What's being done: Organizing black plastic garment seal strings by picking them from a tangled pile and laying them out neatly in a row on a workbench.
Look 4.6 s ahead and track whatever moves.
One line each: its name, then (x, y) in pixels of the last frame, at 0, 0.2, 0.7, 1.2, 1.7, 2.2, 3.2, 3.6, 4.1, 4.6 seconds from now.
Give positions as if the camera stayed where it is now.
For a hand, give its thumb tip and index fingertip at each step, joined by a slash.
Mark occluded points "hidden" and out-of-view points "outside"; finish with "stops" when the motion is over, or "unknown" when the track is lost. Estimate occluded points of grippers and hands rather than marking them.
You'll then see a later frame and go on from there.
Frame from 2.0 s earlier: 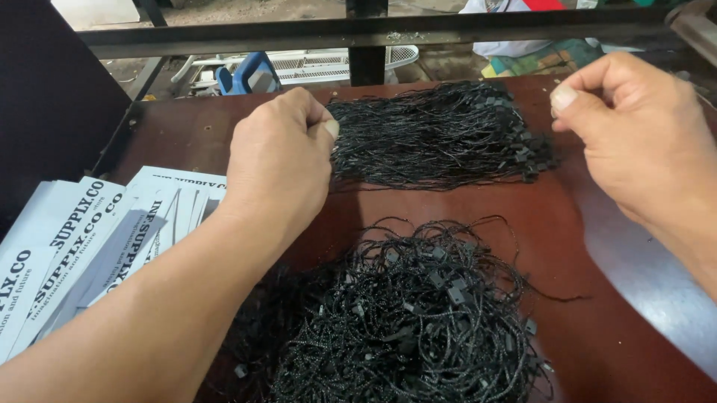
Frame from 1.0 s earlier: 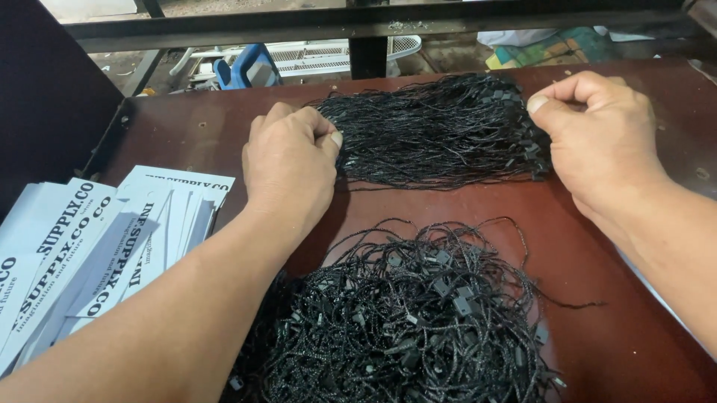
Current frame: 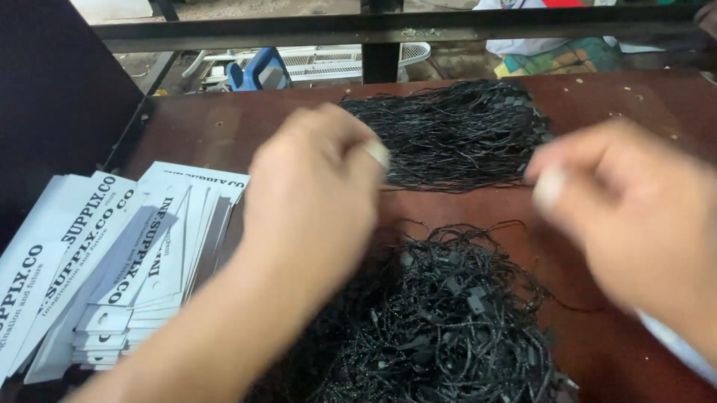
black seal string: hidden hidden hidden (566, 357) (589, 284) (655, 272) (473, 127) (465, 126) (459, 137) (455, 140)
left hand: (370, 147)/(376, 157) (469, 281)/(453, 288) (463, 289)/(450, 288) (468, 285)/(458, 282) (684, 290)/(587, 198) (544, 248)/(505, 221) (352, 136)/(343, 168) (352, 135)/(348, 153) (359, 142)/(357, 153) (357, 144)/(356, 151)
right hand: (550, 183)/(538, 170) (513, 321)/(493, 308) (548, 356)/(528, 354) (551, 319)/(540, 324) (625, 250)/(590, 220) (682, 167)/(668, 149) (605, 124)/(595, 128) (580, 115)/(575, 114) (566, 124)/(561, 120) (560, 129)/(554, 126)

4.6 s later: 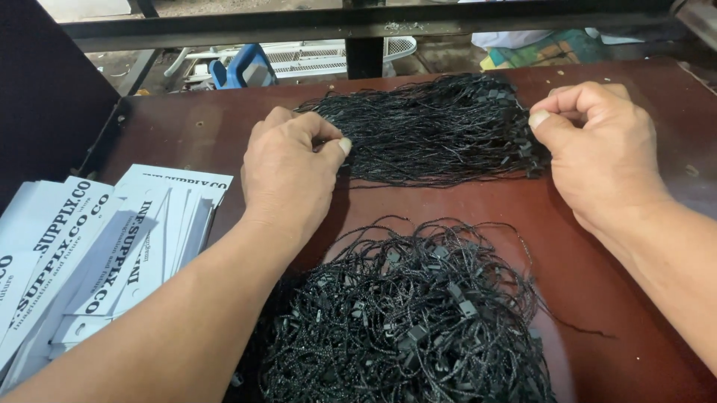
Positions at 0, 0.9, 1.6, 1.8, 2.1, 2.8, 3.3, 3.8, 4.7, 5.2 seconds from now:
black seal string: hidden hidden (499, 297) (513, 291) (534, 300) (536, 300) (573, 303) (576, 293) (673, 205) (579, 238)
left hand: (341, 139)/(340, 147) (427, 277)/(419, 280) (426, 277)/(411, 290) (428, 277)/(415, 287) (427, 278)/(415, 287) (440, 278)/(419, 284) (432, 277)/(417, 284) (606, 320)/(588, 260) (563, 288)/(542, 280) (600, 267)/(589, 270)
right hand: (542, 120)/(536, 117) (517, 311)/(508, 301) (524, 300)/(541, 303) (543, 291)/(530, 281) (553, 307)/(570, 308) (561, 300)/(573, 308) (607, 294)/(596, 282) (601, 275)/(573, 263) (622, 215)/(607, 201) (587, 219)/(597, 194)

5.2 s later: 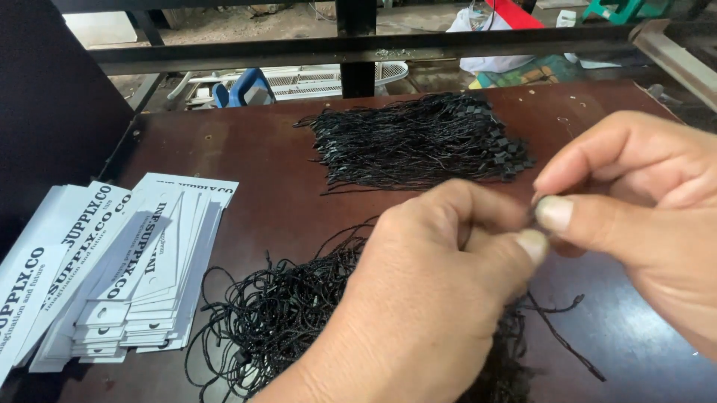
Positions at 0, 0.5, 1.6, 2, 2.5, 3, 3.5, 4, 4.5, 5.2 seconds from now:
black seal string: (531, 219) (543, 185) (454, 164) (417, 99) (412, 101) (407, 105) hidden hidden hidden hidden
left hand: (540, 235)/(534, 240) (431, 254)/(431, 252) (335, 171)/(305, 217) (313, 112)/(309, 129) (324, 108)/(321, 121) (323, 113)/(325, 121) (321, 140)/(337, 144) (383, 234)/(386, 245) (386, 238)/(387, 244) (389, 239)/(389, 244)
right hand: (541, 206)/(548, 186) (651, 159)/(637, 154) (577, 149)/(575, 149) (517, 86)/(525, 92) (490, 82)/(498, 86) (477, 95)/(484, 95) (495, 198)/(488, 195) (498, 298)/(489, 292) (518, 293)/(516, 298) (507, 300)/(494, 287)

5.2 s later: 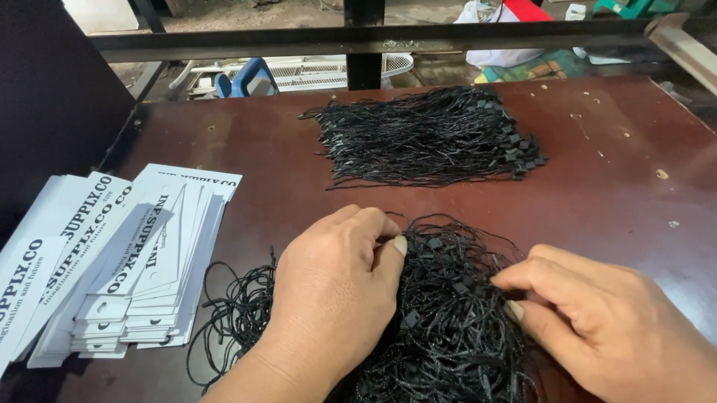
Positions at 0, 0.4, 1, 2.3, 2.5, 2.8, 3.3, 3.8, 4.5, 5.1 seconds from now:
black seal string: hidden hidden hidden (514, 294) (523, 273) (539, 273) (539, 284) (577, 248) (442, 155) (432, 136)
left hand: (396, 239)/(395, 244) (396, 240)/(396, 244) (395, 240)/(396, 244) (396, 240)/(395, 244) (396, 239)/(396, 245) (410, 240)/(405, 245) (519, 287)/(510, 291) (525, 256)/(528, 274) (324, 158)/(331, 181) (334, 142)/(334, 152)
right hand: (517, 304)/(504, 290) (521, 307)/(530, 312) (526, 290)/(523, 285) (532, 293)/(531, 304) (548, 278)/(547, 284) (568, 270)/(550, 267) (559, 260)/(559, 249) (593, 207)/(585, 196) (554, 130)/(557, 120) (526, 121)/(524, 120)

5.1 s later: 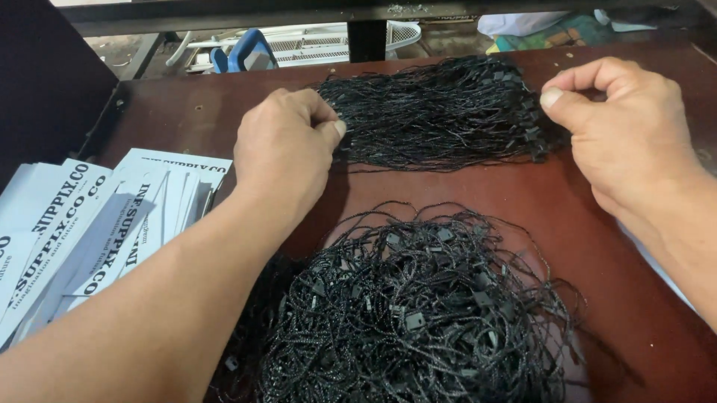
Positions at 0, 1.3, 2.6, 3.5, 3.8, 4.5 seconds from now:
black seal string: hidden hidden (522, 257) (557, 241) (556, 277) (510, 177)
left hand: (333, 124)/(333, 135) (399, 235)/(416, 227) (469, 277)/(473, 281) (475, 272)/(420, 193) (600, 324)/(577, 340) (408, 258)/(402, 298)
right hand: (551, 97)/(548, 96) (525, 248)/(511, 239) (546, 254)/(547, 234) (609, 204)/(590, 203) (586, 214)/(580, 202) (658, 134)/(650, 131)

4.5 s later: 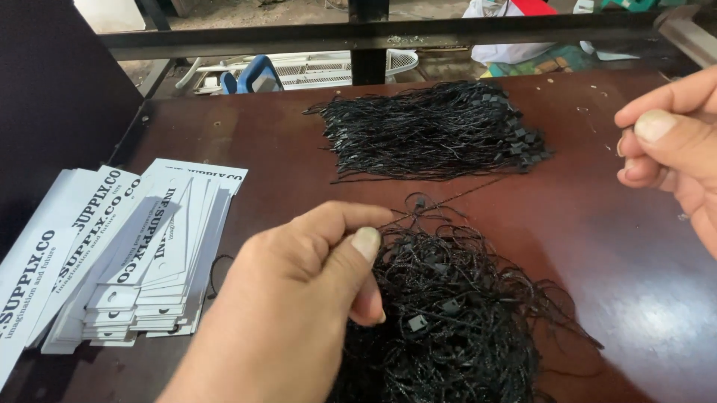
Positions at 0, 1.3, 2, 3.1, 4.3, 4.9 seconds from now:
black seal string: (495, 181) (424, 116) hidden hidden hidden hidden
black seal string: hidden hidden hidden (437, 238) (533, 173) (478, 147)
left hand: (408, 243)/(404, 278) (333, 124)/(335, 134) (324, 127)/(325, 117) (404, 256)/(397, 272) (427, 225)/(412, 192) (369, 164)/(378, 198)
right hand: (622, 147)/(616, 145) (510, 101)/(511, 104) (515, 125)/(507, 112) (455, 227)/(469, 232) (566, 165)/(555, 148) (592, 125)/(589, 120)

